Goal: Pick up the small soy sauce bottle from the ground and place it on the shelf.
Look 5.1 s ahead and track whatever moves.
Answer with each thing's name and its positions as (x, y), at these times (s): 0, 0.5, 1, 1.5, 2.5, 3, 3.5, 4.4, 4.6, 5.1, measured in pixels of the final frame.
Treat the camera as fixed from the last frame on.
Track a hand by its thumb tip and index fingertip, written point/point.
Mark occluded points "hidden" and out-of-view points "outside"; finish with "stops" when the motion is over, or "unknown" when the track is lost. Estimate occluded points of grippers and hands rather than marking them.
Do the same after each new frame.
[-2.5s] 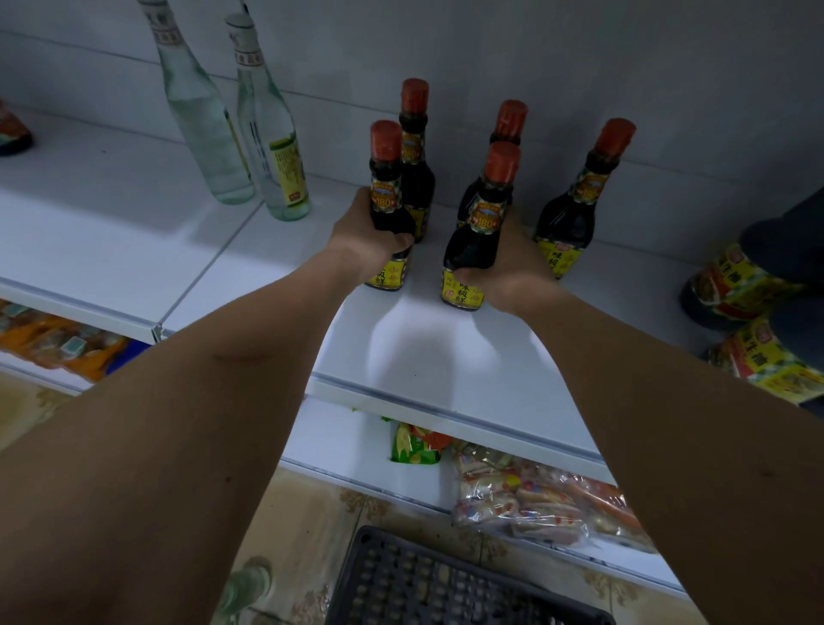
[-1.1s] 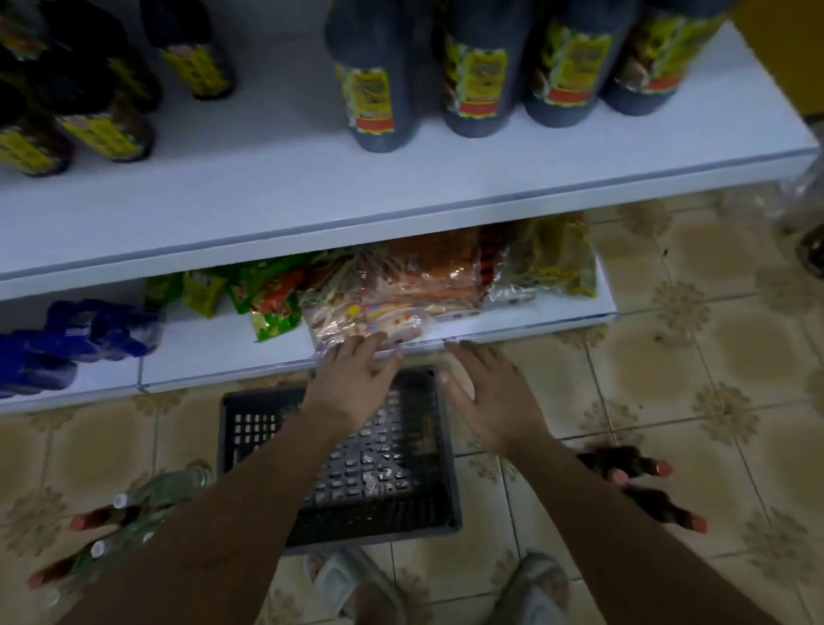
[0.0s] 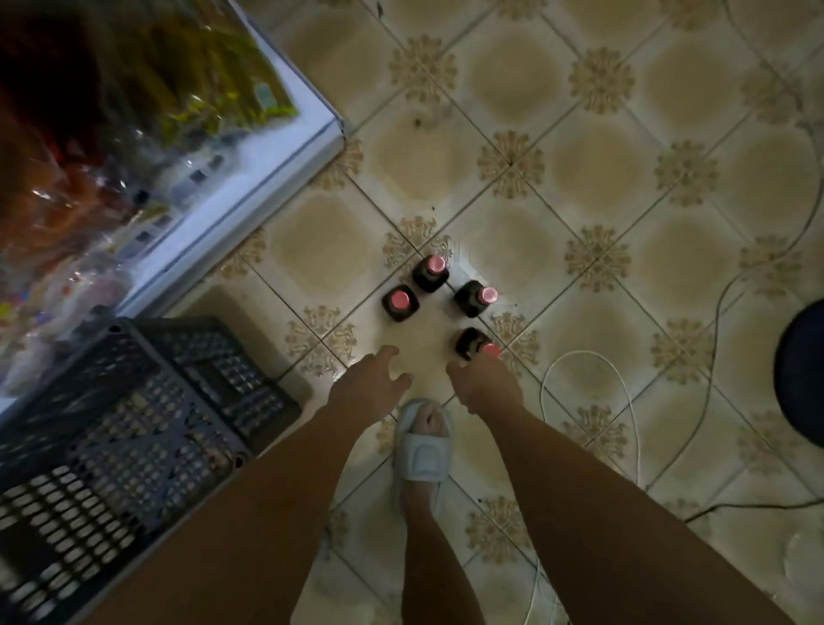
small yellow-label soy sauce bottle: (474, 345) (474, 344) (436, 360) (377, 357) (241, 365) outside outside hidden hidden hidden
small yellow-label soy sauce bottle: (400, 303) (400, 303) (400, 303) (400, 303) (326, 305) (47, 272) outside hidden hidden outside
left hand: (414, 372)/(402, 350) (432, 371)/(428, 344) (444, 381)/(434, 345) (391, 356)/(378, 351) (255, 341)/(247, 345) outside outside unknown
right hand: (454, 361)/(474, 364) (477, 350)/(488, 339) (433, 360)/(444, 353) (424, 302)/(423, 303) (306, 291)/(315, 278) outside unknown

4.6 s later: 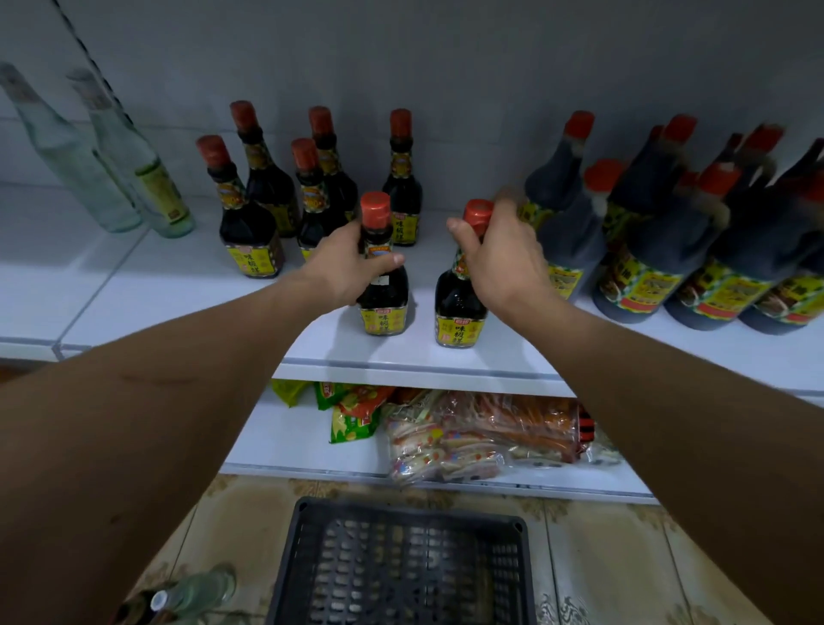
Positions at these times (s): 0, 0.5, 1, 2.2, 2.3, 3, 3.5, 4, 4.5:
small yellow-label soy sauce bottle: (381, 281) (383, 278) (391, 256) (397, 230) stops
small yellow-label soy sauce bottle: (462, 291) (461, 291) (464, 255) (456, 199) stops
left hand: (400, 255)/(385, 237) (409, 269)/(374, 237) (410, 250)/(378, 211) (407, 234)/(380, 205) (417, 233)/(375, 210) (616, 452)/(608, 432) outside/(776, 618) outside outside
right hand: (453, 216)/(487, 211) (447, 294)/(468, 258) (452, 261)/(475, 231) (454, 215)/(479, 211) (457, 232)/(466, 227) (624, 473)/(612, 453) outside outside outside

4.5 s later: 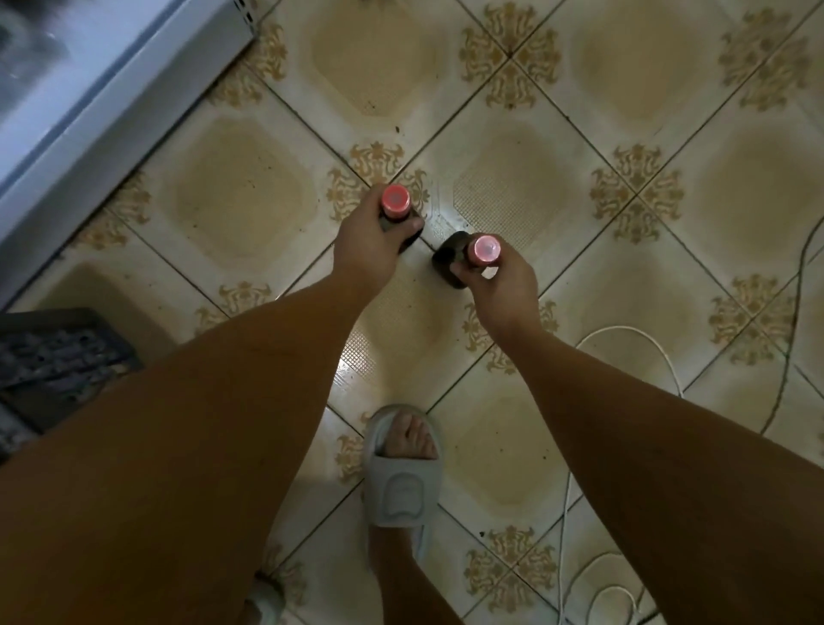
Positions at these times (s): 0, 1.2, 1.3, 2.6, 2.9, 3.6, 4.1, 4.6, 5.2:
small yellow-label soy sauce bottle: (399, 219) outside outside hidden hidden hidden hidden hidden hidden
small yellow-label soy sauce bottle: (463, 256) outside hidden hidden hidden hidden hidden hidden hidden

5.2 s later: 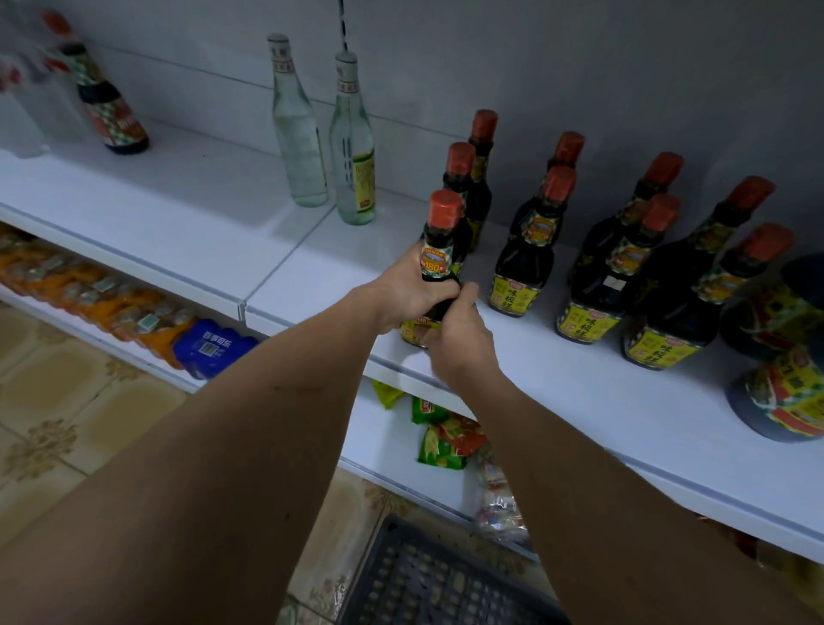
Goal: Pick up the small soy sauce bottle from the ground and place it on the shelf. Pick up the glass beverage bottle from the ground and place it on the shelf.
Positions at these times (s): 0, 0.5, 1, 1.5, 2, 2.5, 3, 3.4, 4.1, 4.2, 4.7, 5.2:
left hand: (453, 296)/(447, 264) (449, 281)/(382, 258) (717, 478)/(486, 360) unknown
right hand: (429, 331)/(450, 297) (437, 321)/(480, 291) (697, 534)/(644, 381) unknown

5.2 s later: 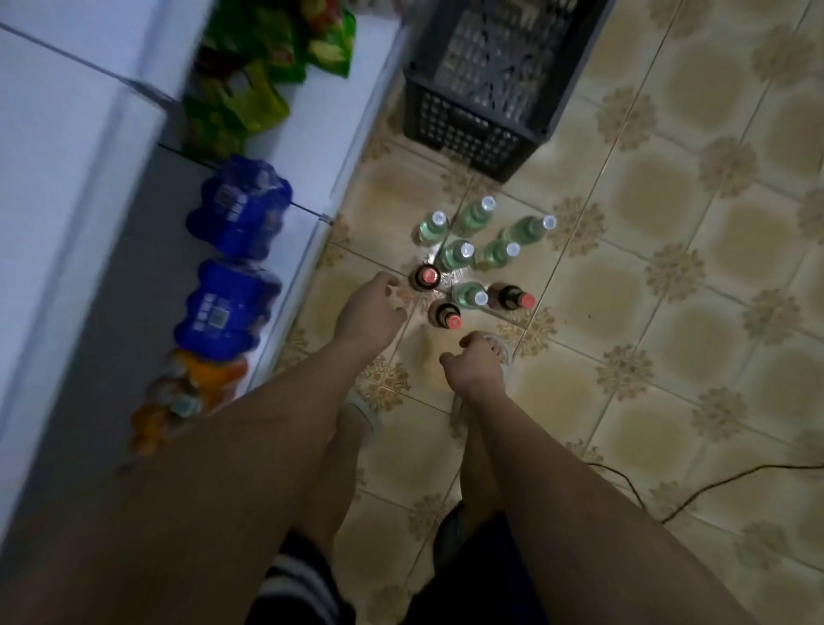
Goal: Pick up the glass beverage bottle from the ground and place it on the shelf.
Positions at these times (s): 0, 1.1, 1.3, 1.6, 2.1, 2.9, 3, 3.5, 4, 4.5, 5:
soy sauce bottle with green checkered label: (425, 277) (420, 285) (405, 284) (363, 259) (228, 173) outside outside outside outside outside outside
soy sauce bottle with green checkered label: (445, 316) (446, 323) (442, 324) (430, 284) (310, 92) outside outside outside outside outside outside
left hand: (402, 310)/(398, 285) (426, 289)/(417, 273) (410, 286)/(401, 269) (369, 255)/(349, 237) (161, 119)/(126, 103) outside outside outside outside outside outside
right hand: (445, 355)/(463, 344) (440, 323)/(448, 315) (435, 319)/(446, 319) (423, 278)/(442, 276) (208, 4)/outside outside outside outside outside outside outside

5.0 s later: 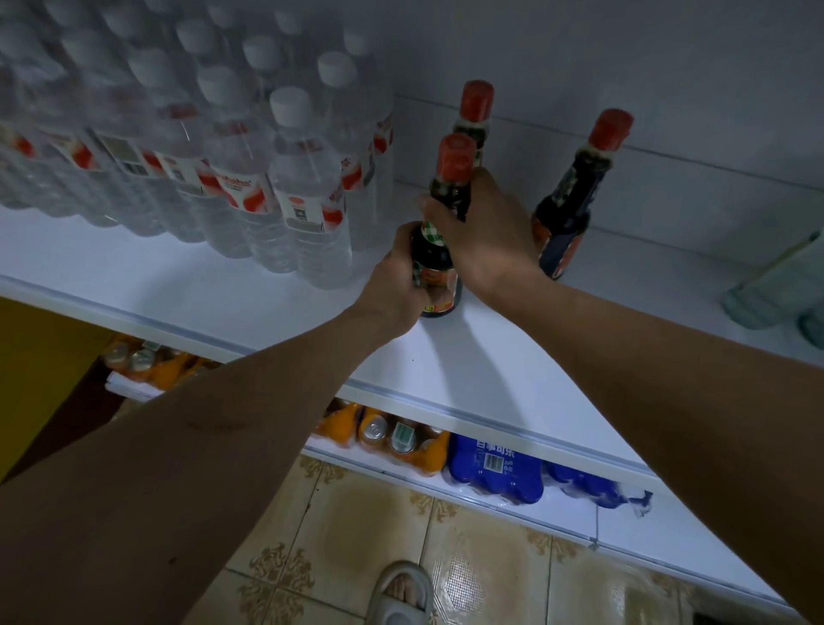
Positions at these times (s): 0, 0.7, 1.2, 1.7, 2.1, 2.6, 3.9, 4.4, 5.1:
soy sauce bottle with green checkered label: outside outside outside outside outside outside outside (745, 356) (554, 286)
left hand: (443, 295)/(429, 233) (525, 511)/(530, 497) outside outside outside outside outside outside (597, 279)/(601, 224)
right hand: (422, 192)/(447, 190) (585, 449)/(573, 460) outside outside outside outside outside (685, 408)/(740, 379) (506, 328)/(558, 302)

